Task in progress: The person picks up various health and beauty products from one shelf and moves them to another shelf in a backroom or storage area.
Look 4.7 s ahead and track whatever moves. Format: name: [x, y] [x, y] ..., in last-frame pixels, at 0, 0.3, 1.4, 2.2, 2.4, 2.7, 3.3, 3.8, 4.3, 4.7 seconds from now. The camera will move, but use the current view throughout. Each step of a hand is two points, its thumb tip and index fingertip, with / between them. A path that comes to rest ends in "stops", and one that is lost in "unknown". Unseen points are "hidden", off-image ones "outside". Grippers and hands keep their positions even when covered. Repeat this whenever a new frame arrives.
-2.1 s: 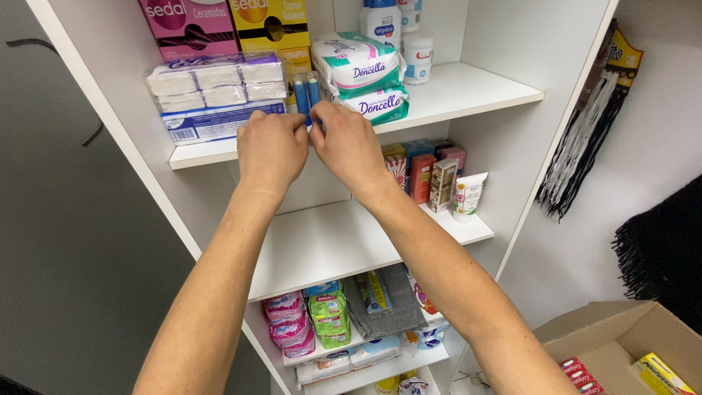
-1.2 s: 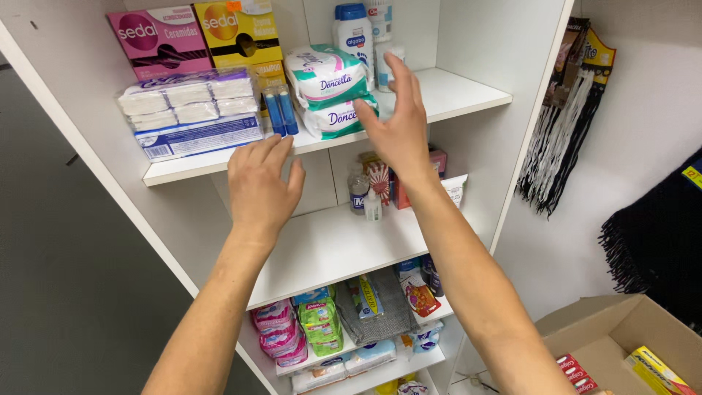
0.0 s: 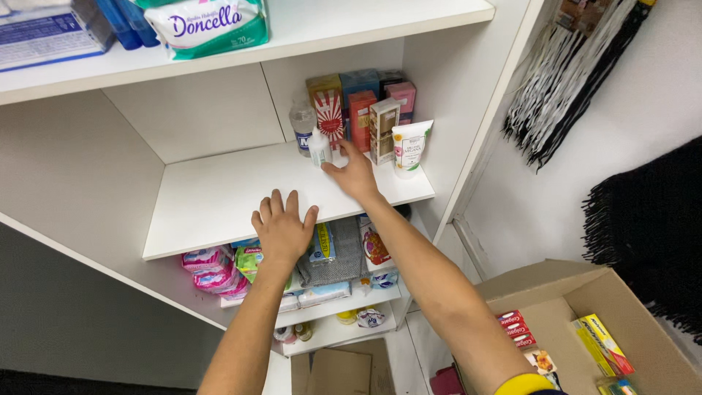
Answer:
small white bottle with green label: [319, 149] [319, 150] [328, 155] [373, 239] [374, 240] [376, 233] [393, 42] outside outside outside
right hand: [319, 166]/[336, 142] [311, 162]/[328, 142] [320, 170]/[332, 142] [386, 219]/[359, 225] [387, 222]/[362, 228] [384, 210]/[366, 212] [396, 47]/outside outside outside outside

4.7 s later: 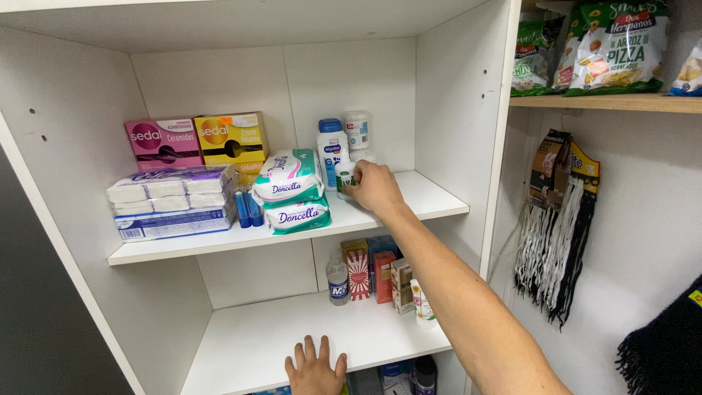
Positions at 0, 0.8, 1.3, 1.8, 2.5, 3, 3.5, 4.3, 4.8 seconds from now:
clear bottle with blue MF label: [338, 280] [338, 280] [338, 280] [338, 280] [338, 280] [334, 282] [337, 294] [352, 322] [359, 322]
right hand: [343, 190]/[357, 184] [339, 185]/[354, 168] [340, 187]/[356, 169] [336, 184]/[352, 169] [338, 302]/[339, 288] [343, 283]/[329, 249] [336, 284]/[332, 269] [343, 334]/[355, 306] [350, 330]/[360, 305]

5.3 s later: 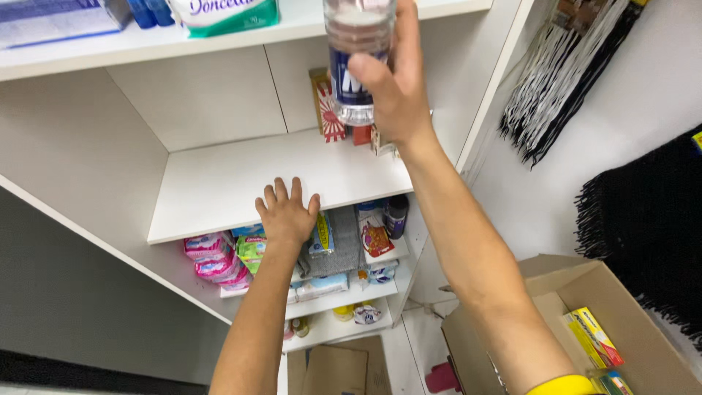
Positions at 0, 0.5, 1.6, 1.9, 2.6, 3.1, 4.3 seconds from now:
clear bottle with blue MF label: [358, 55] outside outside outside outside outside outside
right hand: [354, 61]/[367, 3] outside outside outside outside outside outside

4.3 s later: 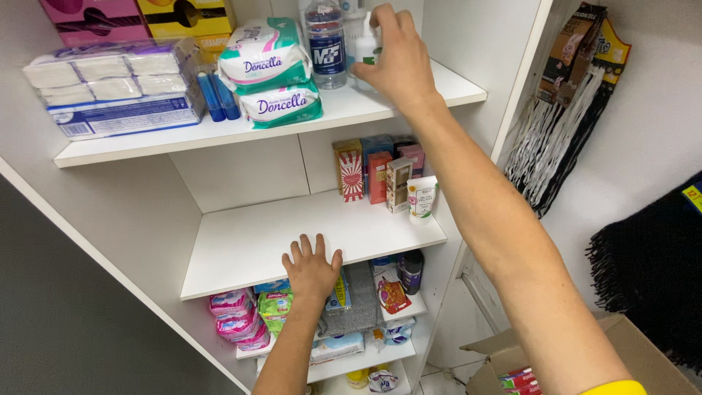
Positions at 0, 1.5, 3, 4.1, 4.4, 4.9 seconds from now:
red and white sunburst box: [351, 176] [351, 176] [384, 200] [391, 195] stops
gold box: [346, 148] [346, 148] [346, 148] [346, 148] [354, 164] [327, 177]
right hand: [353, 68]/[375, 29] [412, 208]/[417, 175] [387, 186]/[372, 173] [366, 161]/[377, 137] [358, 160]/[363, 139] [334, 156]/[330, 156]

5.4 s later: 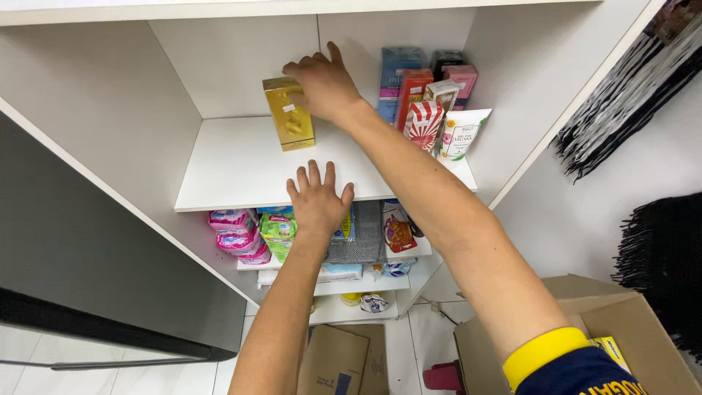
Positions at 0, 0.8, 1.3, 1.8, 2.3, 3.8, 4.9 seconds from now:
blue Hydra box: [397, 71] [344, 110] [324, 162] [328, 185] [356, 216] outside outside
left hand: [349, 185]/[329, 162] [351, 191]/[330, 166] [333, 193]/[311, 155] [319, 201]/[319, 171] [339, 233]/[338, 205] outside outside
right hand: [295, 94]/[286, 75] [359, 82]/[349, 81] [338, 151]/[356, 108] [344, 190]/[365, 169] [371, 222]/[383, 200] outside outside

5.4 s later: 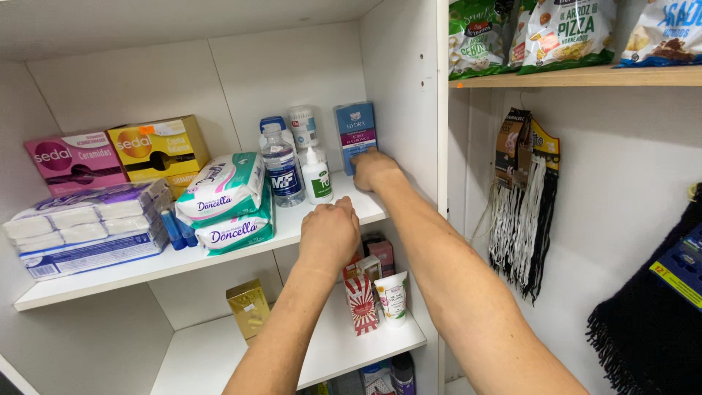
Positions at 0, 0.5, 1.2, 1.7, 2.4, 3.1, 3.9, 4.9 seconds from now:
blue Hydra box: [356, 137] [348, 159] stops
coral red perfume box: hidden hidden [348, 281] [324, 302] [343, 375] outside [366, 314] [336, 153]
left hand: [348, 214]/[344, 213] [356, 261]/[360, 238] [336, 345]/[328, 327] [319, 338]/[299, 317] [323, 381]/[331, 364] outside/[349, 391] [345, 330]/[352, 305] [334, 257]/[320, 235]
right hand: [356, 176]/[354, 163] [355, 158]/[352, 145] [338, 265]/[346, 255] [306, 291]/[315, 280] [343, 374]/[340, 361] outside/[359, 388] [367, 354]/[384, 302] [325, 184]/[350, 153]

